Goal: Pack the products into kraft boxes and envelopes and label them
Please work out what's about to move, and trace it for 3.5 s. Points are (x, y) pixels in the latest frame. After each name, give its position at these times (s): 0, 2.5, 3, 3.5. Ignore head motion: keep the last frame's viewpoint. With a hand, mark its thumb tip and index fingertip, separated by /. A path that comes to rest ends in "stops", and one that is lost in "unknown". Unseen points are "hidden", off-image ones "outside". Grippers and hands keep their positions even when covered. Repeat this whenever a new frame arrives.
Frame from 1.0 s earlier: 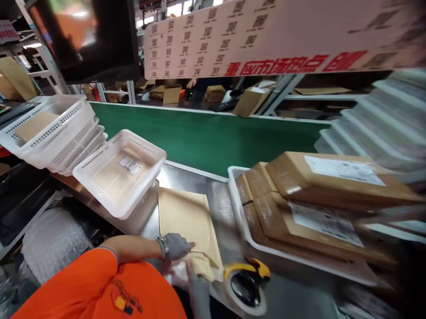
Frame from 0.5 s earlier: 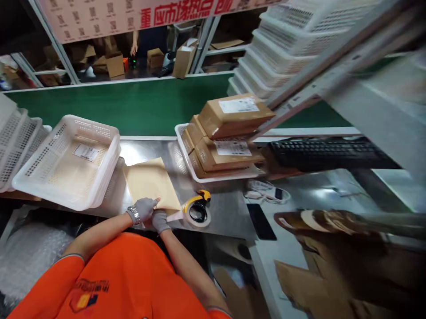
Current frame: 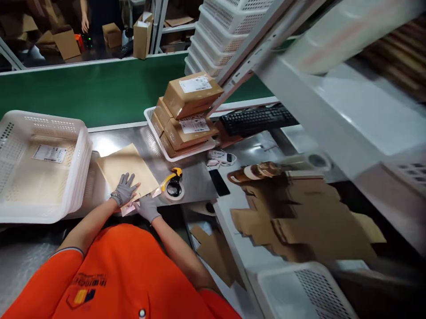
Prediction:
kraft padded envelope: (128, 175) (132, 174) (124, 166) (127, 165)
right hand: (135, 201)/(137, 194) (159, 205)/(157, 207) unknown

